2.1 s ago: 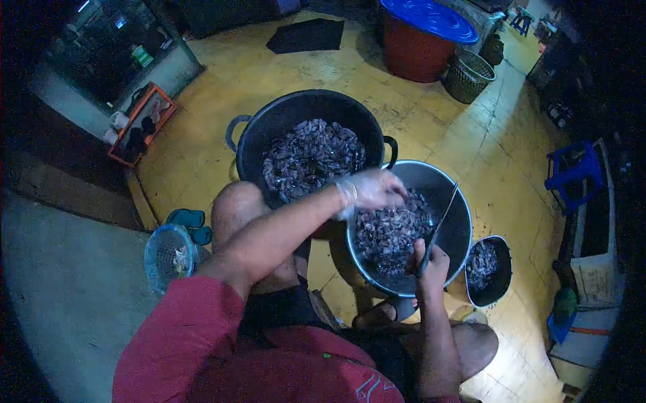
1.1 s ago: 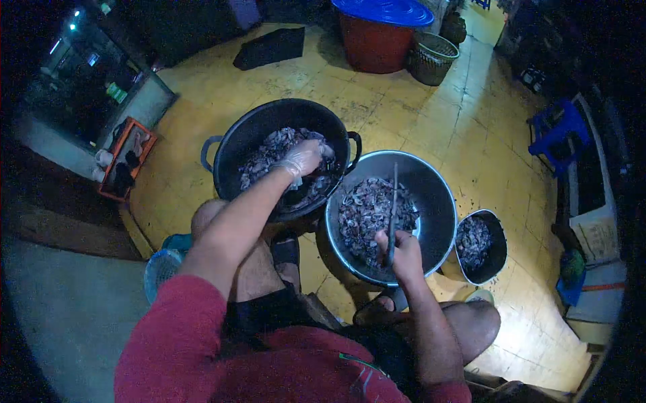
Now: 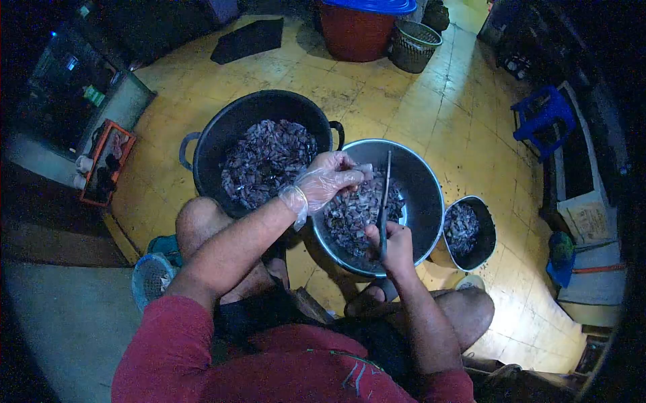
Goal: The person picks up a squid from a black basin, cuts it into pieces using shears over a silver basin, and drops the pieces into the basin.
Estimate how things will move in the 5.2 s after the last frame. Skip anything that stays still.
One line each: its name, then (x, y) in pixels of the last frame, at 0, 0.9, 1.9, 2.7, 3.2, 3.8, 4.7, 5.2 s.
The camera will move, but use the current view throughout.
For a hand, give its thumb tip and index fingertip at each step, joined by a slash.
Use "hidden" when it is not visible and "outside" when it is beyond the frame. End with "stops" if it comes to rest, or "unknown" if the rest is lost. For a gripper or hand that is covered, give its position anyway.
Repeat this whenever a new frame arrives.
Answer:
black-handled shears: (385, 210) (473, 198) (491, 206) (371, 217) (373, 213) (370, 217) (400, 203) (395, 205)
small purple squid: (362, 172) (356, 195) (399, 192) (360, 171) (364, 164) (370, 175) hidden hidden
left hand: (363, 176)/(358, 174) (357, 205)/(355, 199) (400, 199)/(397, 194) (357, 186)/(355, 182) (359, 164)/(357, 159) (366, 178)/(358, 171) (357, 215)/(365, 207) (280, 152)/(282, 148)
right hand: (363, 229)/(367, 237) (456, 208)/(447, 224) (476, 210)/(464, 224) (355, 240)/(364, 242) (356, 237)/(376, 244) (352, 239)/(365, 241) (382, 219)/(389, 228) (377, 222)/(388, 234)

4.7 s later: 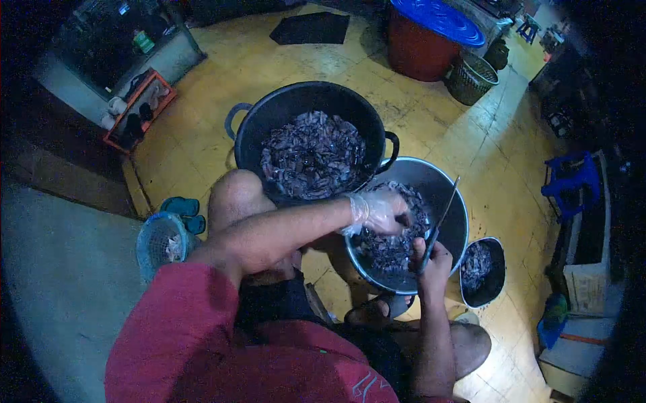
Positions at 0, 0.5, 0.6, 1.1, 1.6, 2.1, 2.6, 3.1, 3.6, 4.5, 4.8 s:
black-handled shears: (436, 229) (432, 230) (432, 228) (422, 229) (411, 232) (418, 230) (411, 231) (410, 232) (409, 232) (437, 232) (435, 230)
small purple squid: hidden hidden hidden (344, 133) (410, 198) (419, 200) (421, 194) (415, 196) (416, 191) hidden hidden
left hand: (397, 230)/(404, 224) (327, 147)/(330, 143) (327, 144)/(328, 142) (347, 137)/(342, 135) (415, 199)/(409, 192) (418, 205)/(411, 200) (418, 199)/(411, 197) (413, 195)/(408, 187) (414, 192)/(408, 185) (408, 232)/(408, 224) (358, 145)/(356, 143)
right hand: (417, 239)/(419, 249) (413, 241)/(418, 255) (410, 242)/(418, 257) (404, 243)/(409, 256) (395, 249)/(394, 256) (398, 249)/(401, 257) (392, 250)/(398, 256) (390, 251)/(398, 259) (395, 251)/(395, 254) (416, 240)/(418, 252) (417, 238)/(419, 252)

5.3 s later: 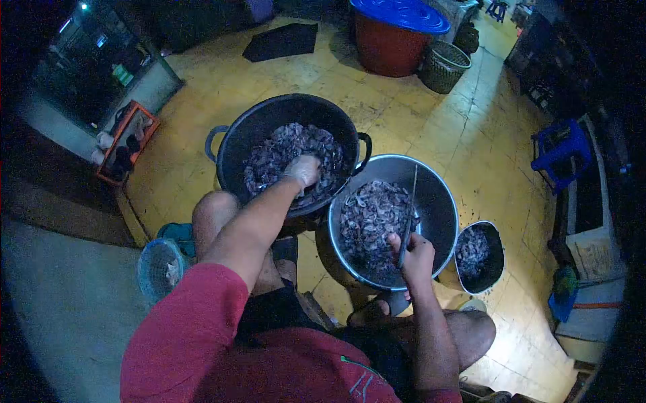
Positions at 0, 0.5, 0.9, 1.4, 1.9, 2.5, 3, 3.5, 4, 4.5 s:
black-handled shears: (409, 219) (400, 222) (402, 220) (394, 224) (393, 225) (398, 224) (404, 220) (394, 225) (405, 220) (391, 227)
small purple squid: hidden hidden hidden (358, 141) (399, 178) (398, 181) (393, 192) (398, 182) stops
left hand: (318, 171)/(315, 169) (322, 148)/(322, 142) (321, 173)/(321, 173) (360, 143)/(361, 136) (394, 179)/(393, 169) (393, 182)/(387, 179) (390, 190)/(388, 186) (388, 181)/(384, 176) (389, 187)/(387, 184) (387, 183)/(383, 178)
right hand: (390, 237)/(403, 249) (384, 240)/(394, 251) (386, 237)/(399, 252) (379, 242)/(389, 252) (377, 244)/(381, 251) (380, 245)/(385, 253) (384, 242)/(388, 249) (376, 247)/(384, 254) (384, 241)/(390, 250) (375, 247)/(386, 257)

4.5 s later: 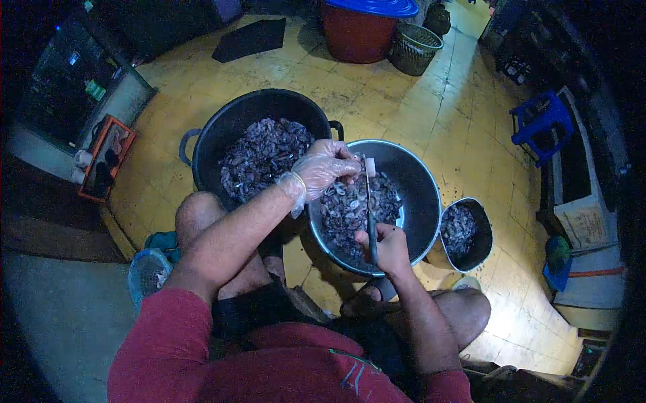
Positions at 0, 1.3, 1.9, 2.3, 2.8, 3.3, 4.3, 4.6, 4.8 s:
black-handled shears: (369, 212) (399, 204) (398, 202) (394, 202) (390, 204) (390, 201) (374, 209) (378, 208) (372, 209)
small purple squid: hidden hidden hidden hidden hidden (297, 134) (366, 184) (365, 165) (368, 171)
left hand: (359, 168)/(355, 163) (368, 192)/(366, 185) (290, 144)/(285, 138) (304, 147)/(297, 138) (302, 140)/(299, 129) (303, 132)/(301, 132) (362, 183)/(357, 180) (359, 164)/(355, 158) (362, 174)/(357, 168)
right hand: (355, 234)/(368, 243) (378, 218)/(383, 229) (379, 220)/(383, 230) (375, 219)/(380, 231) (372, 225)/(375, 232) (372, 222)/(377, 231) (359, 232)/(364, 235) stops

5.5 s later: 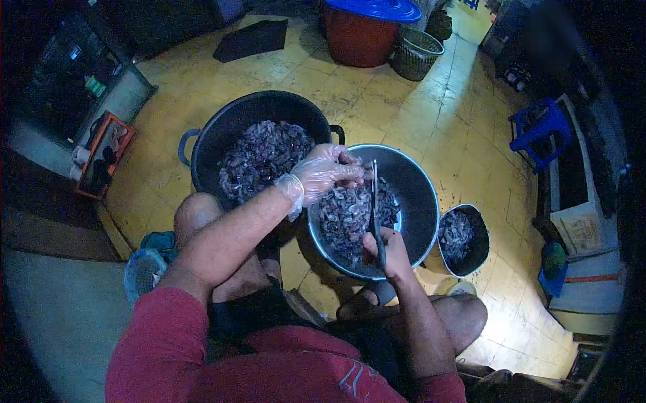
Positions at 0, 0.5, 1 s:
black-handled shears: (376, 215) (375, 217) (399, 210)
small purple squid: (367, 174) (372, 190) hidden
left hand: (363, 170)/(359, 168) (364, 197)/(359, 190) (358, 196)/(362, 190)
right hand: (360, 237)/(364, 240) (357, 240)/(363, 244) (382, 223)/(387, 237)

